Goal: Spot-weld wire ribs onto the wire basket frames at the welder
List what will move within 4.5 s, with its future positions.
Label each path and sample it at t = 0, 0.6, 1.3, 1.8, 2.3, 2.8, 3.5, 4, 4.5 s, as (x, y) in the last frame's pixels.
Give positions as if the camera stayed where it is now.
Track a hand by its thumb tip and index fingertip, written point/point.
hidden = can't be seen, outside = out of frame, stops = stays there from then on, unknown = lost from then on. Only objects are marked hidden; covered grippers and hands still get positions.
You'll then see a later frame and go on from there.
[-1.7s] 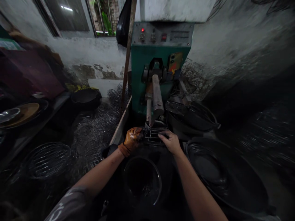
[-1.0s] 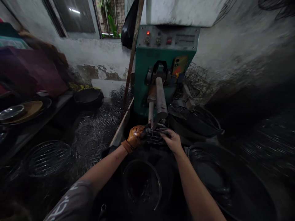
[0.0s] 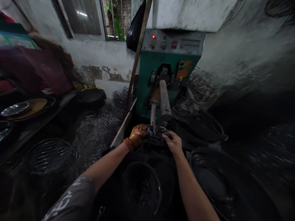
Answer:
wire basket frame: (156, 136) (156, 136) (156, 141) (149, 138) (149, 136) (159, 136) (148, 136) (148, 135) (157, 136)
left hand: (150, 139)/(149, 134) (150, 139)/(148, 134) (144, 141)/(145, 137) unknown
right hand: (162, 134)/(162, 135) (162, 134)/(162, 136) (169, 140)/(168, 140) (161, 136)/(159, 136) (159, 134)/(157, 134) (169, 139)/(165, 135) (160, 135)/(158, 132) (159, 133)/(157, 130) (169, 141)/(166, 134)

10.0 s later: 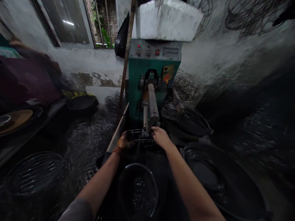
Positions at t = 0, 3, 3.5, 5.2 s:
wire basket frame: (141, 138) (143, 138) (147, 137) (150, 140)
dark flat metal jig: hidden hidden (168, 131) (150, 138)
right hand: (153, 133)/(149, 130) (153, 133)/(150, 133) (166, 133)/(164, 131) (155, 137)/(154, 138)

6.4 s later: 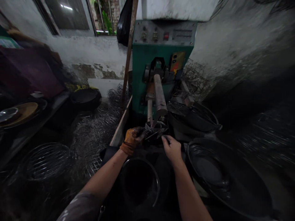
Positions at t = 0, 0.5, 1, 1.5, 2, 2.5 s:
right hand: (163, 137)/(160, 137) (159, 141)/(156, 141) stops

